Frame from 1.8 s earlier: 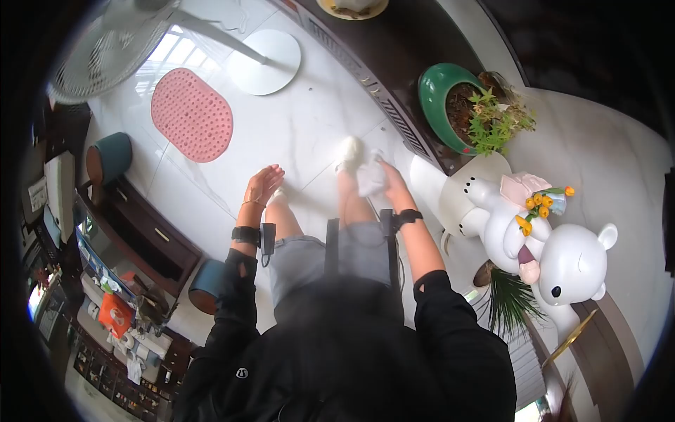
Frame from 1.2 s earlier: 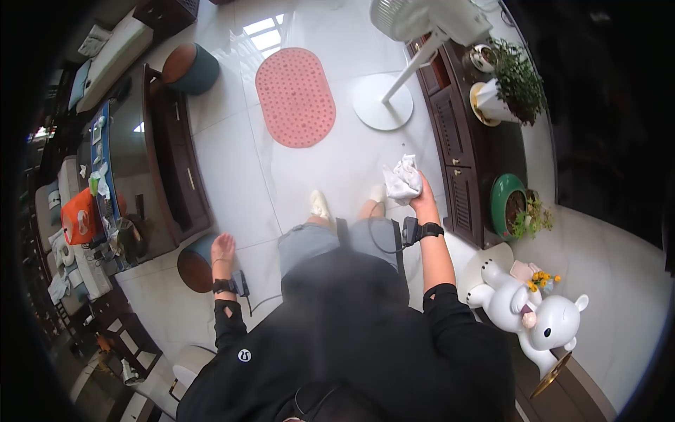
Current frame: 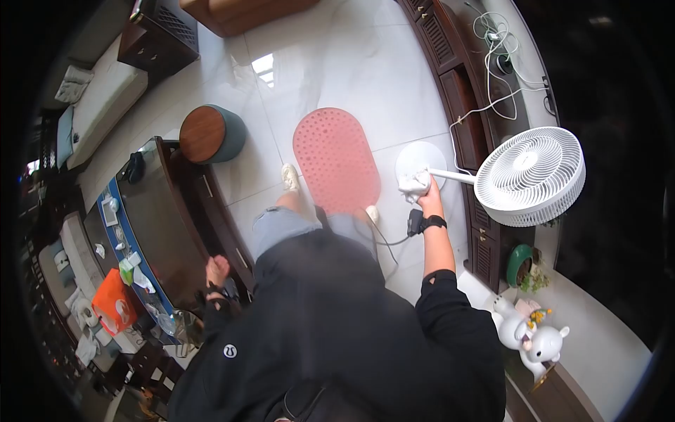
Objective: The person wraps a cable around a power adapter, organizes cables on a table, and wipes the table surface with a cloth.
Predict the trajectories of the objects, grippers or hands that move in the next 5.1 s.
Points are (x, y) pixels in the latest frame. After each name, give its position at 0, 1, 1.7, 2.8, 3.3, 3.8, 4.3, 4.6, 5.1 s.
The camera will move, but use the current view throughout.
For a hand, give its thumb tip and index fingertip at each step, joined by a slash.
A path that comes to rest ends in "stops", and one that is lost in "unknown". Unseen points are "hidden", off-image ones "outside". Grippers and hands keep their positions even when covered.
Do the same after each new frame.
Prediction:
white crumpled cloth: (413, 181) (421, 83) (423, 40) outside stops
white power adapter with cable: (493, 37) (493, 37) (493, 37) (493, 37) (493, 35) (493, 34) (483, 11) (501, 9) (570, 11)
left hand: (209, 252)/(220, 251) outside outside outside outside (482, 2)/outside (503, 16)/(498, 19) (497, 9)/(494, 13) outside
right hand: (428, 168)/(421, 169) (441, 71)/(434, 70) (445, 33)/(438, 34) outside (495, 16)/(494, 17) (496, 27)/(500, 34) (497, 9)/(492, 12) (515, 7)/(509, 6) outside/(572, 12)

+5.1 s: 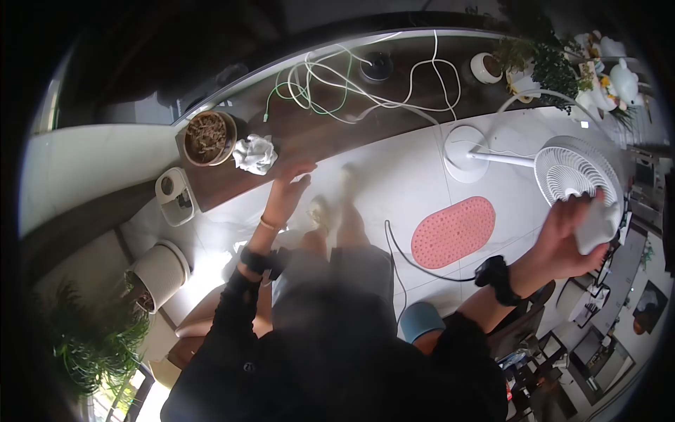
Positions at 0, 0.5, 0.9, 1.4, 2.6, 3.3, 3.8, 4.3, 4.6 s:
white power adapter with cable: (596, 225) hidden hidden hidden (407, 156) (398, 134) (385, 117) (539, 171) (612, 215)
left hand: (306, 179)/(310, 167) (357, 159)/(311, 96) (435, 72)/(430, 80) (410, 151)/(404, 153) (316, 126)/(314, 119) (298, 62)/(299, 66) (299, 62)/(299, 69) (286, 134)/(273, 128) (428, 131)/(423, 92)

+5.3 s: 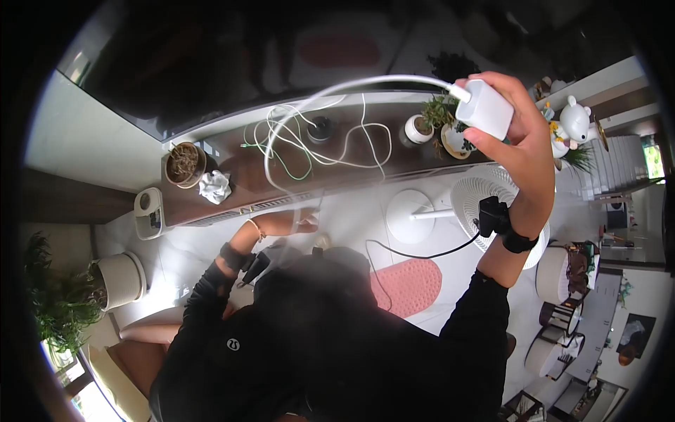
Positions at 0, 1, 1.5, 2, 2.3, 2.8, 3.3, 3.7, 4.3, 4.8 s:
white power adapter with cable: (485, 110) (213, 148) (233, 220) (225, 204) (236, 212) (259, 229) (258, 211) (250, 193) (249, 217) (251, 201)
left hand: (312, 225)/(319, 205) (217, 158)/(228, 128) (240, 224)/(247, 207) (212, 192)/(236, 194) (224, 195)/(237, 214) (266, 246)/(248, 236) (256, 217)/(263, 208) (228, 191)/(242, 196) (250, 225)/(239, 223) (234, 201)/(245, 205)
right hand: (468, 131)/(470, 84) (212, 193)/(228, 160) (260, 220)/(258, 212) (269, 210)/(267, 204) (267, 226)/(269, 225) (266, 224)/(272, 225) (266, 216)/(266, 203) (267, 238)/(266, 246) (271, 204)/(277, 214) (252, 230)/(254, 238)

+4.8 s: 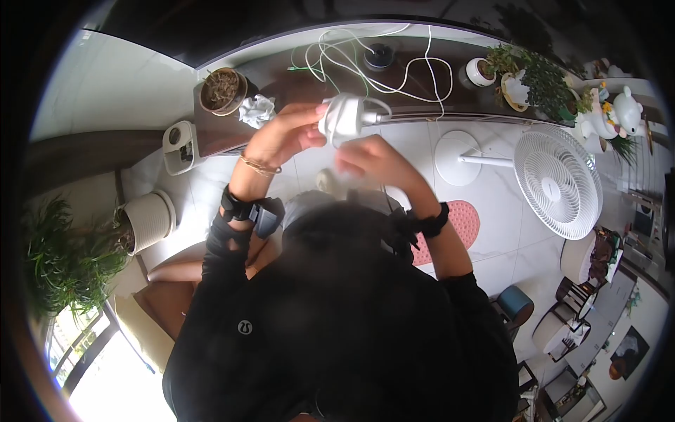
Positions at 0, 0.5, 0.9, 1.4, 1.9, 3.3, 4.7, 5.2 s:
white power adapter with cable: (344, 117) (337, 132) (338, 109) (331, 122) (339, 119) (348, 133) (348, 167) (355, 115)
left hand: (326, 115)/(336, 121) (342, 140)/(322, 138) (315, 104)/(325, 113) (332, 130)/(320, 130) (322, 117)/(329, 126) (337, 134)/(346, 130) (342, 170)/(338, 158) (353, 122)/(349, 120)
right hand: (340, 153)/(339, 164) (363, 126)/(367, 134) (338, 153)/(341, 167) (350, 129)/(349, 146) (349, 153)/(350, 176) (372, 148)/(373, 157) (383, 149)/(388, 159) (356, 146)/(350, 160)

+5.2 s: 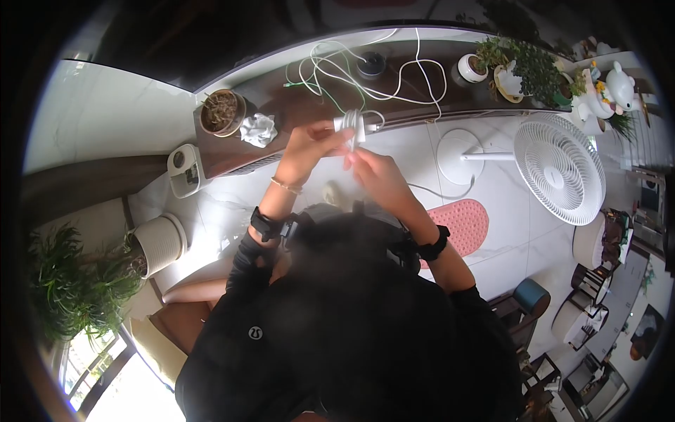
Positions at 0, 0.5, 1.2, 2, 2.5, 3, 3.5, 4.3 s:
white power adapter with cable: (350, 127) (354, 179) (340, 129) (344, 123) (350, 166) (331, 108) (337, 114) (347, 121)
left hand: (348, 133)/(345, 132) (346, 180)/(337, 172) (327, 135)/(338, 134) (328, 129)/(343, 132) (335, 165)/(331, 166) (324, 120)/(328, 119) (325, 131)/(339, 109) (347, 139)/(345, 116)
right hand: (354, 157)/(350, 170) (374, 154)/(378, 163) (352, 159)/(349, 163) (354, 160)/(347, 170) (382, 142)/(378, 142) (353, 133)/(346, 119) (379, 118)/(378, 98) (370, 121)/(377, 108)

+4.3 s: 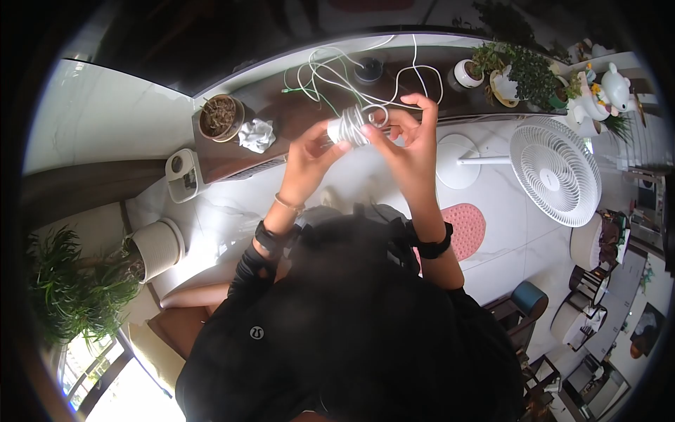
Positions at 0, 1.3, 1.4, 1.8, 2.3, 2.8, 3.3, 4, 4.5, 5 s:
white power adapter with cable: (348, 128) (366, 117) (370, 113) (368, 94) (367, 95) (365, 97) (378, 97) (397, 101) (338, 96) (351, 86)
left hand: (348, 145)/(346, 123) (365, 135)/(357, 116) (369, 129)/(364, 113) (367, 109)/(362, 96) (355, 117)/(353, 91) (355, 121)/(349, 91) (372, 123)/(362, 92) (394, 124)/(378, 98) (334, 99)/(335, 100) (348, 90)/(351, 91)
right hand: (370, 128)/(377, 116) (414, 95)/(411, 93) (406, 93)/(406, 91) (386, 93)/(387, 82) (401, 94)/(402, 86) (400, 97)/(402, 91) (410, 100)/(411, 94) (425, 103)/(426, 96) (354, 87)/(351, 81) (352, 85)/(352, 86)

